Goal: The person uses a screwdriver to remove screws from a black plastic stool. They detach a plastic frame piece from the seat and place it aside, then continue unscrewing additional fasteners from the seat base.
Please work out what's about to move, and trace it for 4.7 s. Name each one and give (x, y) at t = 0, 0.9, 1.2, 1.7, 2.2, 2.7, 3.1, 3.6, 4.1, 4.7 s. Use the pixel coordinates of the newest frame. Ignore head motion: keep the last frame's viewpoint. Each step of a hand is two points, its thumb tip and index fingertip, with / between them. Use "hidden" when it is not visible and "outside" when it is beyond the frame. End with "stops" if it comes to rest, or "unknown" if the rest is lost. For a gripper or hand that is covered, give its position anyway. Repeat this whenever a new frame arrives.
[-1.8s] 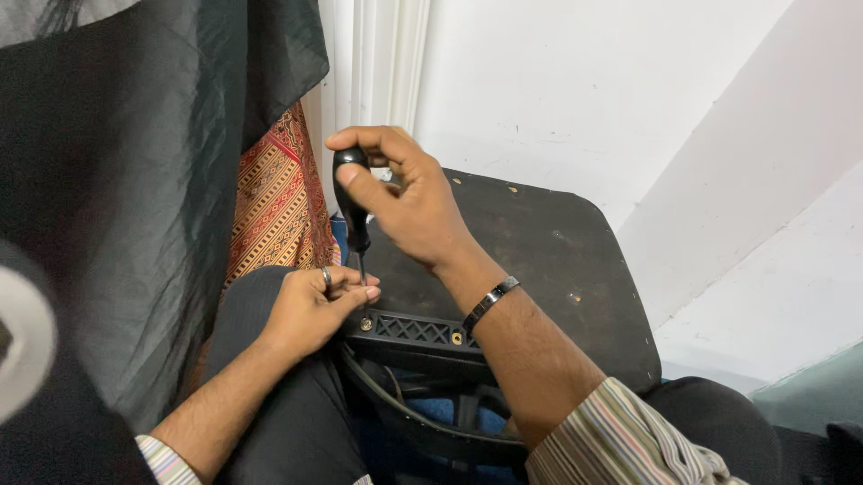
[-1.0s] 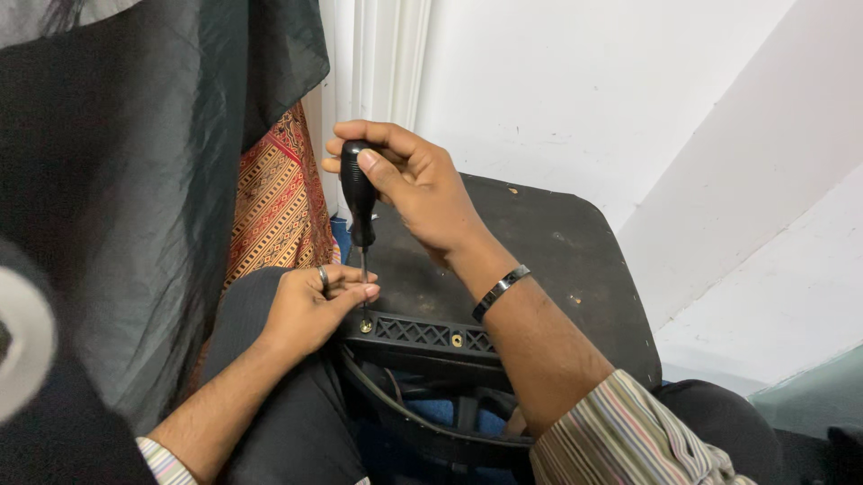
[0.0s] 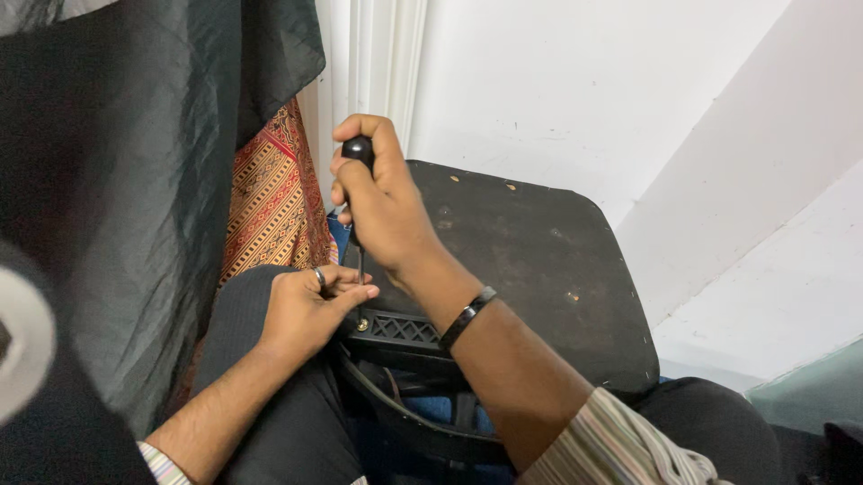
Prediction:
black-handled screwdriver: (357, 220) (356, 221) (363, 219) (385, 226) (353, 224) (362, 218) (357, 213) (361, 218) (363, 222) (378, 217)
left hand: (368, 293)/(363, 280) (367, 287)/(373, 271) (371, 287)/(368, 276) (368, 299)/(378, 285) (374, 293)/(366, 289) (372, 289)/(374, 279) (365, 282)/(372, 272) (364, 282)/(377, 280) (365, 283)/(381, 283) (367, 290)/(371, 279)
right hand: (338, 163)/(334, 142) (330, 154)/(330, 118) (333, 158)/(339, 132) (391, 156)/(382, 141) (360, 146)/(325, 138) (341, 162)/(343, 128) (342, 180)/(349, 126) (337, 184)/(356, 131) (330, 190)/(365, 137) (369, 174)/(367, 127)

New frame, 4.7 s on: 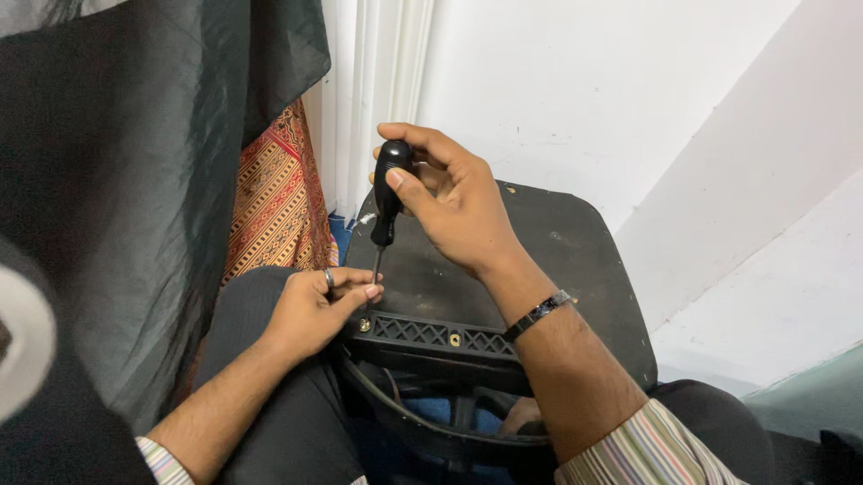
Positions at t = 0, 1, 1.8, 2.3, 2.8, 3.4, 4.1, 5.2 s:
black-handled screwdriver: (386, 220) (372, 231) (374, 233) (369, 235) (373, 229) (378, 229) (374, 234) (368, 228)
right hand: (381, 177)/(380, 130) (354, 186)/(368, 146) (360, 190)/(371, 153) (363, 192)/(354, 146) (366, 189)/(369, 149) (365, 157)/(362, 144) (358, 155)/(357, 147) (380, 120)/(332, 160)

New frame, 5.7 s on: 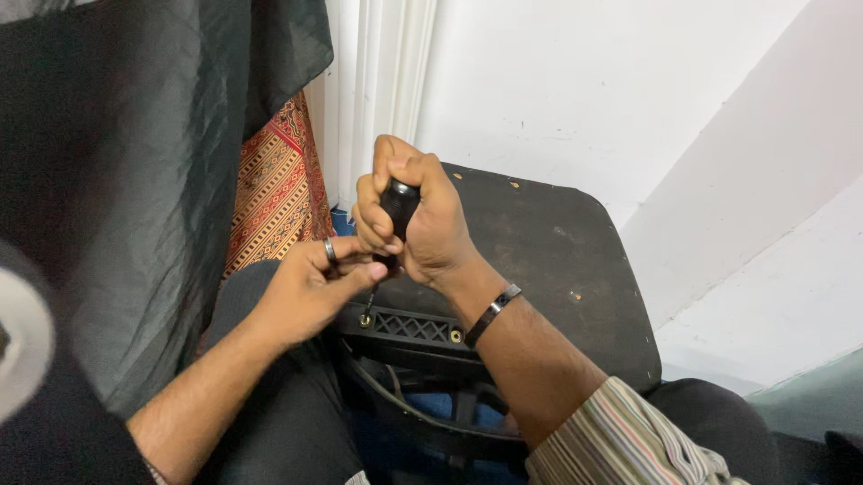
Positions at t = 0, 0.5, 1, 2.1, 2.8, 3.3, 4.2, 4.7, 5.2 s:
black-handled screwdriver: (391, 242) (377, 229) (374, 218) (374, 212) (367, 217) (372, 211) (379, 230) (369, 225) (369, 228)
left hand: (377, 276)/(389, 255) (378, 256)/(376, 241) (386, 240)/(378, 221) (387, 226)/(377, 202) (378, 233)/(366, 210) (364, 296)/(372, 288) (371, 302)/(370, 300) (363, 292)/(375, 292) (367, 297)/(380, 301)
right hand: (397, 156)/(388, 185) (363, 155)/(364, 162) (356, 166)/(369, 137) (372, 176)/(372, 119) (351, 178)/(348, 120) (368, 181)/(370, 103) (361, 168)/(363, 162) (351, 162)/(353, 146) (354, 160)/(353, 155)

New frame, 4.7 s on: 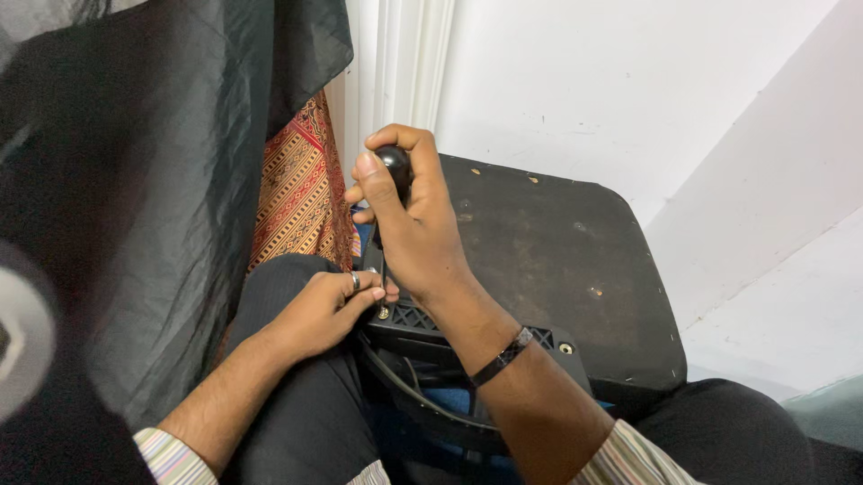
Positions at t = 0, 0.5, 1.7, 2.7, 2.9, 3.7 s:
black-handled screwdriver: (386, 225) (386, 228) (389, 230) (394, 225) (395, 227) (407, 229)
right hand: (369, 162)/(371, 146) (372, 161)/(370, 155) (382, 160)/(377, 161) (426, 108)/(382, 162) (413, 125)/(368, 155) (428, 120)/(417, 168)

